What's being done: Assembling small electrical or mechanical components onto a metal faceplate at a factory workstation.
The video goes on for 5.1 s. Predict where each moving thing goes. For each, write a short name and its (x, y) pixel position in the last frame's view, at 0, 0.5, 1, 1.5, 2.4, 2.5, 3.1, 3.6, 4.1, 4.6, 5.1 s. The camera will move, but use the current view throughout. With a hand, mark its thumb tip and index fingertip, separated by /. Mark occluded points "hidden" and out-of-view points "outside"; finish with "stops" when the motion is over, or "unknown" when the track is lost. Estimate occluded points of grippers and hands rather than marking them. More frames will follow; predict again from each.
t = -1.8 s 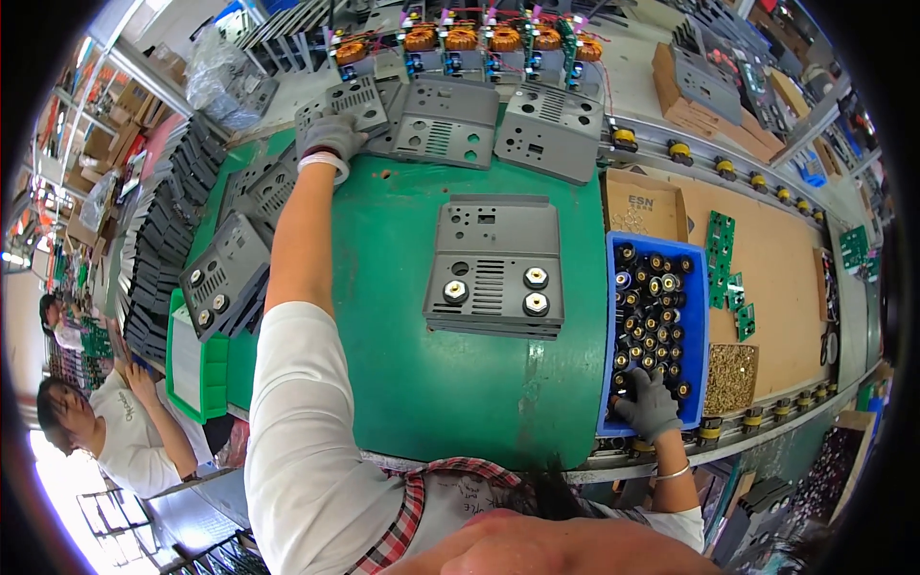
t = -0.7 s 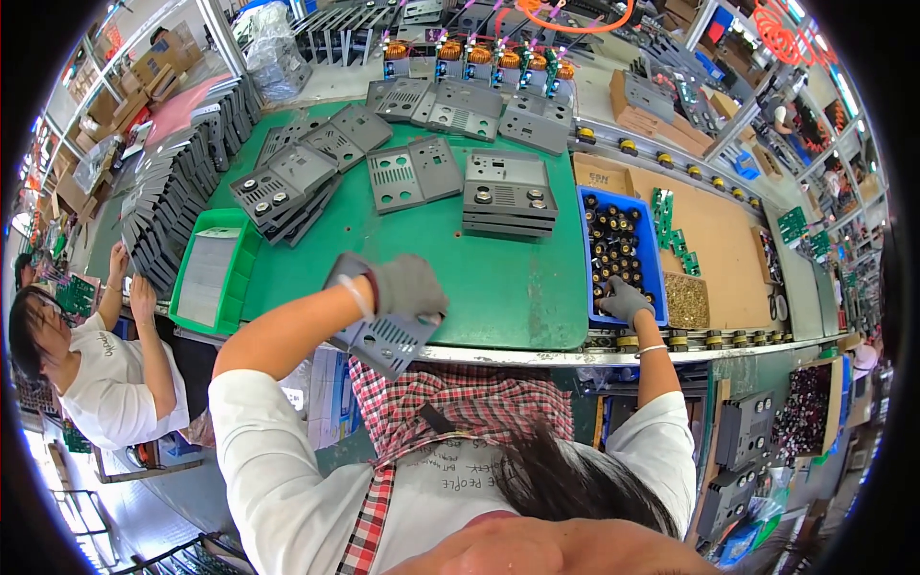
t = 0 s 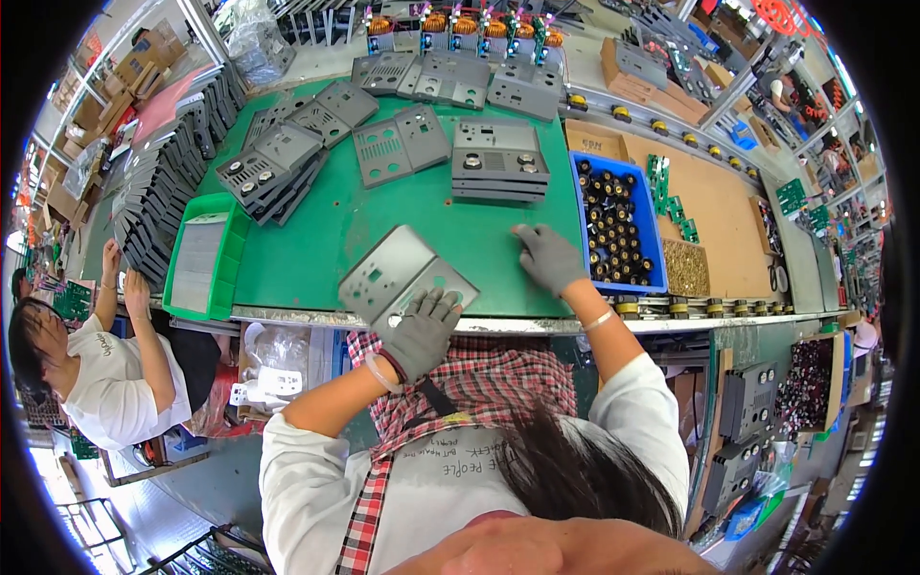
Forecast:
gray metal faceplate: (407, 280) (428, 283) (432, 279) (432, 279) (432, 279) (432, 279) (429, 308) (429, 302) (433, 292) stops
black and brass socket connector: hidden (497, 232) (489, 247) (445, 306) (418, 336) (409, 333) (400, 343) (401, 333) stops
left hand: (442, 330)/(451, 301) (426, 346)/(450, 333) (437, 287)/(434, 275) (439, 311)/(451, 299) (401, 328)/(428, 321) (394, 333)/(418, 325) (390, 346)/(401, 337) (367, 335)/(397, 321) (377, 330)/(400, 318) stops
right hand: (526, 254)/(522, 230) (499, 242)/(501, 218) (488, 263)/(492, 233) (438, 306)/(453, 290) (430, 343)/(431, 324) (421, 338)/(419, 320) (409, 317)/(404, 304) (407, 321)/(400, 305) (407, 339)/(403, 319) stops

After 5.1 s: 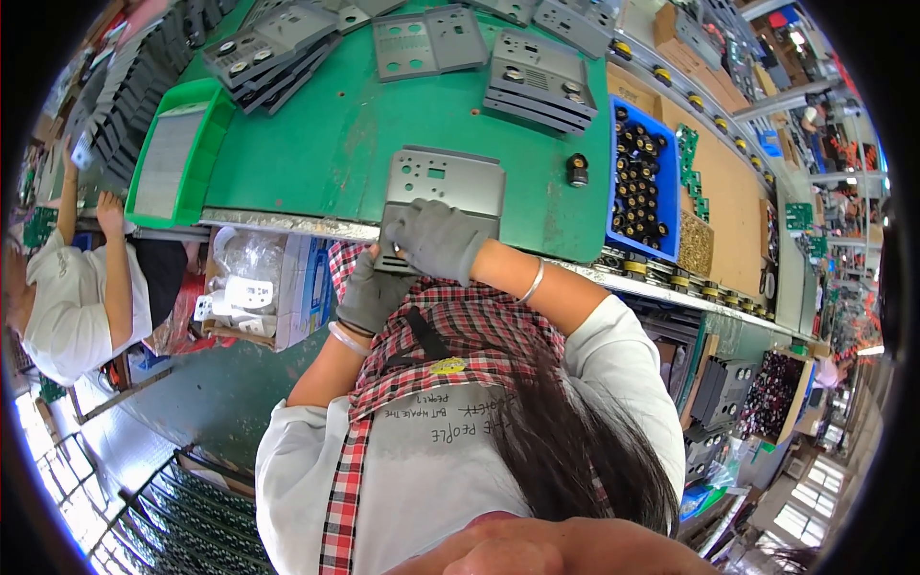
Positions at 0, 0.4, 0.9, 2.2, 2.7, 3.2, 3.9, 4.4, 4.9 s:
gray metal faceplate: (441, 208) (432, 210) (431, 211) (420, 185) (429, 185) (417, 182) (425, 175) (421, 171) (414, 181)
black and brass socket connector: (398, 250) hidden hidden (385, 215) hidden hidden (392, 205) (387, 203) (379, 208)
left hand: (368, 247)/(400, 228) (361, 245)/(385, 233) (368, 248)/(404, 223) (391, 198)/(365, 177) (411, 205)/(395, 148) (450, 216)/(441, 209) (429, 244)/(418, 227) (392, 233)/(404, 204) (458, 252)/(457, 239)
right hand: (407, 253)/(405, 233) (395, 254)/(397, 239) (391, 235)/(407, 223) (443, 156)/(444, 109) (501, 94)/(504, 65) (481, 241)/(466, 210) (431, 287)/(402, 192) (471, 256)/(434, 224) (459, 237)/(458, 189)

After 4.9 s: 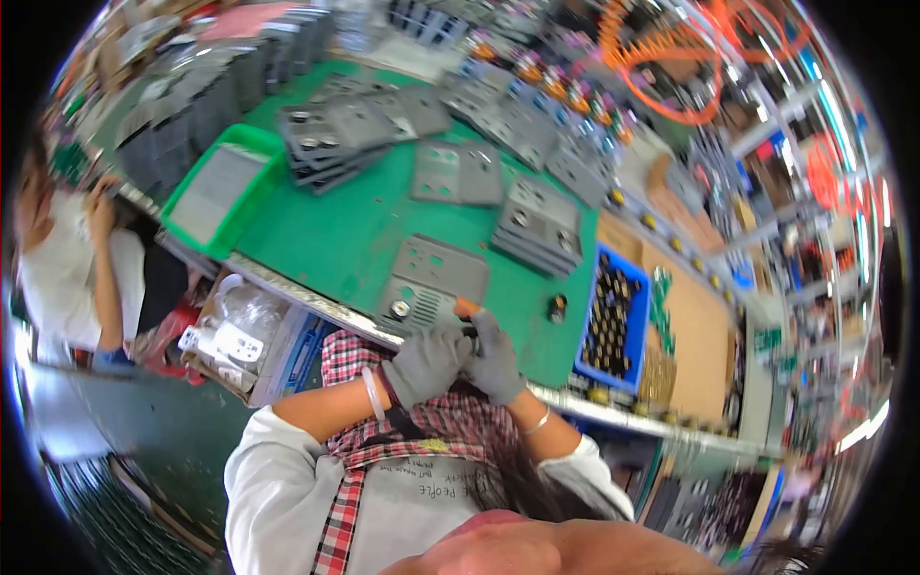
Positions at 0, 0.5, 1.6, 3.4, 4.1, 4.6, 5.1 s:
gray metal faceplate: (431, 292) (444, 288) (440, 287) (395, 328) (401, 318) (400, 323) (403, 316)
black and brass socket connector: (400, 309) (400, 309) (400, 309) (355, 333) (359, 317) stops
black and brass socket connector: (556, 313) (562, 311) (459, 335) (412, 362) (411, 347) stops
left hand: (452, 359)/(454, 348) (414, 338)/(426, 316) (448, 333)/(461, 338) (409, 383)/(416, 366) (416, 381)/(417, 344) (414, 380)/(411, 346) (405, 358)/(406, 348)
right hand: (458, 346)/(465, 307) (555, 315)/(579, 313) (454, 333)/(473, 327) (421, 321)/(428, 312) (409, 361)/(413, 345) (418, 362)/(413, 349) (405, 344)/(423, 343)

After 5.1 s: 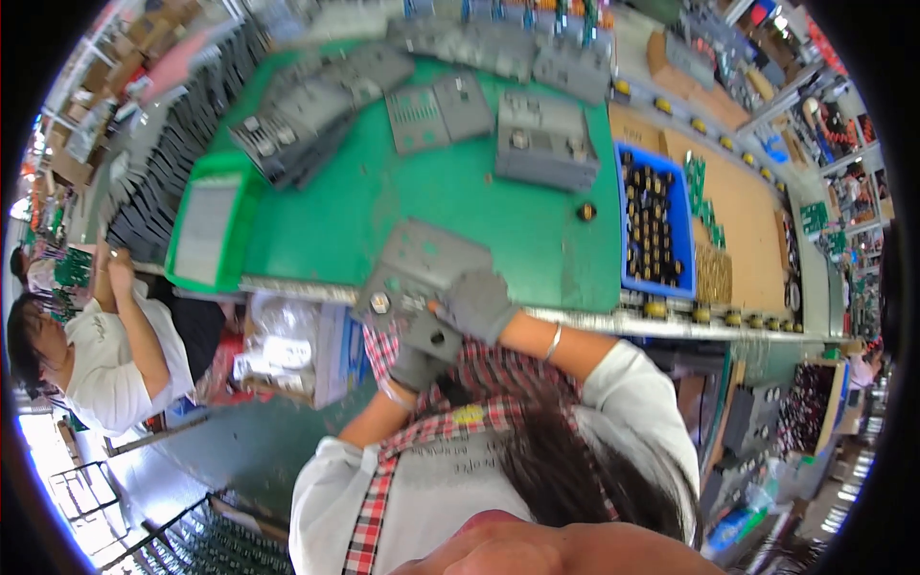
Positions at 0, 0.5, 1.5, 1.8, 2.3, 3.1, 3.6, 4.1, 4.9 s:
gray metal faceplate: (424, 285) (425, 285) (435, 251) (435, 251) (435, 251) (435, 251) (432, 276) (439, 273) (443, 261)
black and brass socket connector: (379, 303) (383, 300) (396, 277) (396, 277) (396, 277) (396, 277) (388, 286) (393, 291) (406, 287)
black and brass socket connector: (447, 315) (449, 312) (465, 274) (465, 274) (465, 274) (465, 274) (456, 304) hidden hidden
black and brass socket connector: (586, 211) (586, 211) (542, 252) (465, 309) (448, 316) (445, 327) (445, 326) (445, 330) (458, 318)
left hand: (439, 326)/(438, 314) (460, 327)/(457, 300) (460, 329)/(466, 333) (464, 319)/(452, 311) (450, 314)/(456, 302) (416, 323)/(445, 317) (427, 325)/(443, 317) (430, 330)/(454, 316) (442, 314)/(464, 300)
right hand: (435, 311)/(454, 304) (462, 313)/(472, 299) (533, 261)/(545, 242) (471, 326)/(472, 292) (455, 309)/(458, 296) (451, 329)/(441, 306) (449, 294)/(429, 283) (458, 332)/(450, 321) (470, 319)/(469, 307)

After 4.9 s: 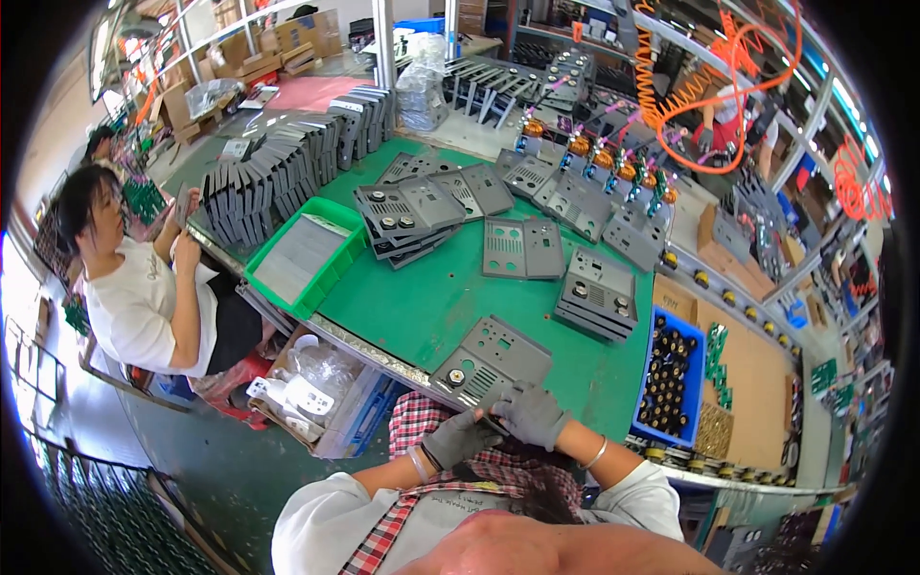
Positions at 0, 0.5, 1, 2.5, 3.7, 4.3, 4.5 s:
gray metal faceplate: (492, 367) (493, 365) (494, 367) (485, 367) (600, 276) (577, 259) (579, 259)
gray metal faceplate: (522, 247) (522, 247) (522, 247) (522, 247) (517, 248) (514, 348) (521, 357)
black and brass socket connector: (456, 377) (457, 372) (459, 374) (448, 370) (583, 279) (557, 259) (560, 254)
black and brass socket connector: hidden hidden hidden (503, 391) hidden hidden (603, 271)
black and brass socket connector: (492, 414) (500, 410) (497, 413) (492, 408) hidden hidden (602, 278)
left hand: (477, 408)/(497, 404) (481, 406)/(500, 405) (476, 409)/(495, 404) (480, 407)/(503, 400) (483, 288)/(487, 270) (501, 415)/(509, 399) (506, 425)/(517, 408)
right hand: (499, 419)/(500, 410) (501, 401)/(517, 395) (495, 413)/(504, 399) (509, 417)/(518, 404) (615, 313)/(618, 304) (582, 307)/(587, 282) (648, 300)/(658, 287)

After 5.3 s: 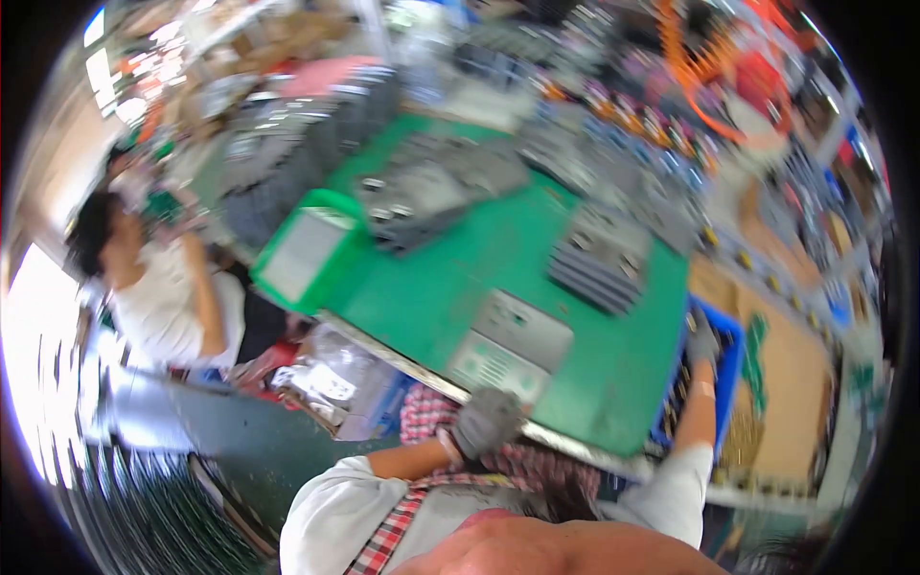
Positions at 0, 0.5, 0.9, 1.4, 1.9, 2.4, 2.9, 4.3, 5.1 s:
black and brass socket connector: hidden hidden (658, 338) (604, 347) (600, 353) (566, 348) (527, 361) (474, 418) (469, 414)
left hand: (518, 424)/(528, 407) (525, 424)/(525, 412) (517, 419)/(521, 408) (516, 433)/(523, 416) (525, 427)/(530, 408) (516, 434)/(524, 421) (502, 379)/(501, 365) (465, 407)/(487, 403) (457, 402)/(477, 402)
right hand: (686, 322)/(695, 306) (691, 327)/(700, 316) (648, 341)/(661, 323) (598, 359)/(604, 335) (595, 363)/(602, 338) (556, 358)/(573, 335) (521, 381)/(533, 344) (483, 427)/(479, 410) (478, 422)/(474, 406)

